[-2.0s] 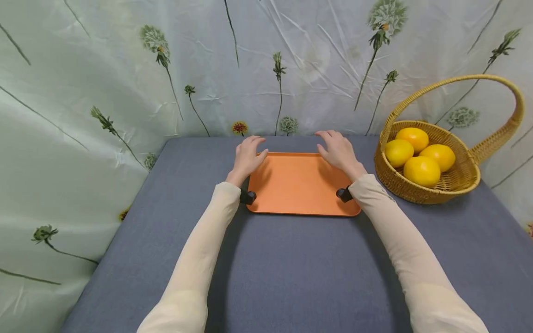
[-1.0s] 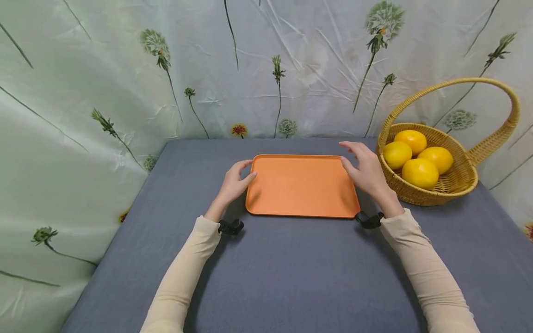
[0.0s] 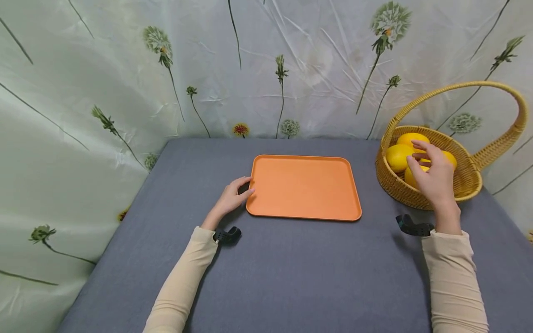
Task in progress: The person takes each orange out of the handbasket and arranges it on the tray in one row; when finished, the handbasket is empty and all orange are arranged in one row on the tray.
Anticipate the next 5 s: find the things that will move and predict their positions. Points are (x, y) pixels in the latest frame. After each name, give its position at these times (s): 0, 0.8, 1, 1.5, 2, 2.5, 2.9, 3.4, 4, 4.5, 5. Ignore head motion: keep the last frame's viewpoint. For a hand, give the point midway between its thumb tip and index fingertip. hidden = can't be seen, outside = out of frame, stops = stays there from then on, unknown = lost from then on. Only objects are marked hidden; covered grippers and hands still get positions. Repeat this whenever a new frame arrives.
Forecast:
orange: (419, 176) (419, 176) (419, 176) (418, 176) (420, 173) (421, 169) (421, 165) (420, 160) (410, 156) (382, 155) (362, 156)
right hand: (411, 148) (423, 163) (418, 168) (413, 171) (417, 167) (424, 161) (425, 156) (425, 151) (413, 148) (384, 151) (361, 151)

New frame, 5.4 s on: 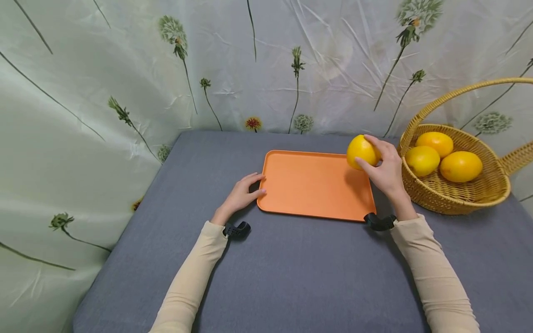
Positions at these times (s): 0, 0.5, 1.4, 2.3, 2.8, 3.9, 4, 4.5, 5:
orange: (362, 153) (344, 152) (319, 154) (301, 155) (292, 153) (275, 151) stops
right hand: (360, 147) (341, 146) (316, 146) (299, 146) (294, 144) (277, 144) (276, 144) (278, 144) (290, 144)

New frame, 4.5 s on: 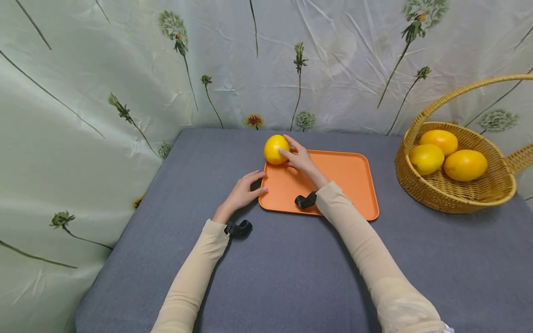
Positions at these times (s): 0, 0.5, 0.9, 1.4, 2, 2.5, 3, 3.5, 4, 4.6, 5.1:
right hand: (279, 142) (292, 142) (307, 140) (332, 139) (356, 141) (376, 145) (401, 148) (424, 147) (440, 147) (433, 150) (423, 151)

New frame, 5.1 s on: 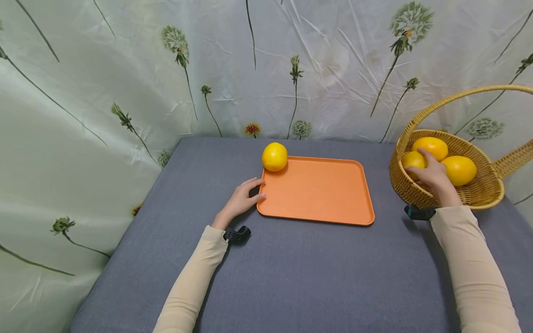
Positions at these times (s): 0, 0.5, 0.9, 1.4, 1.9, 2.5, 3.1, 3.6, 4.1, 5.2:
orange: (415, 165) (416, 163) (419, 161) (423, 159) (422, 157) (418, 156) (390, 157) (353, 157) (335, 159) (307, 159)
right hand: (415, 156) (413, 156) (419, 153) (423, 152) (424, 151) (418, 151) (389, 153) (352, 154) (332, 156) (301, 155)

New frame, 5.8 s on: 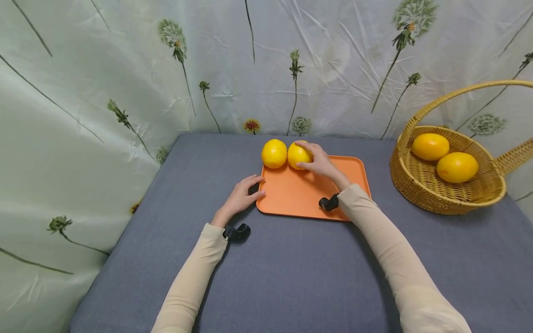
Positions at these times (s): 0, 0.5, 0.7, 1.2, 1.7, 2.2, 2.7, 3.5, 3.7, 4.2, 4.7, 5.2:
right hand: (294, 153) (294, 152) (297, 152) (316, 152) (336, 149) (361, 149) (397, 142) (451, 139) (461, 143) (472, 151) (463, 157) (455, 160)

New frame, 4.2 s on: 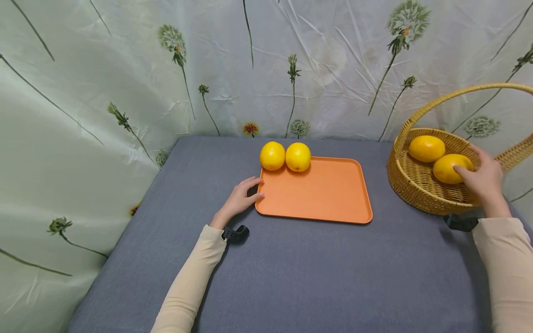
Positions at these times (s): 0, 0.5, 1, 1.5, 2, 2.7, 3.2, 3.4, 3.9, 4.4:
orange: (453, 168) (450, 168) (448, 168) (448, 169) (450, 169) (450, 166) (450, 163) (447, 162) (443, 158) (432, 156)
right hand: (467, 153) (458, 159) (451, 161) (450, 163) (452, 161) (453, 160) (450, 158) (448, 157) (442, 153) (432, 153)

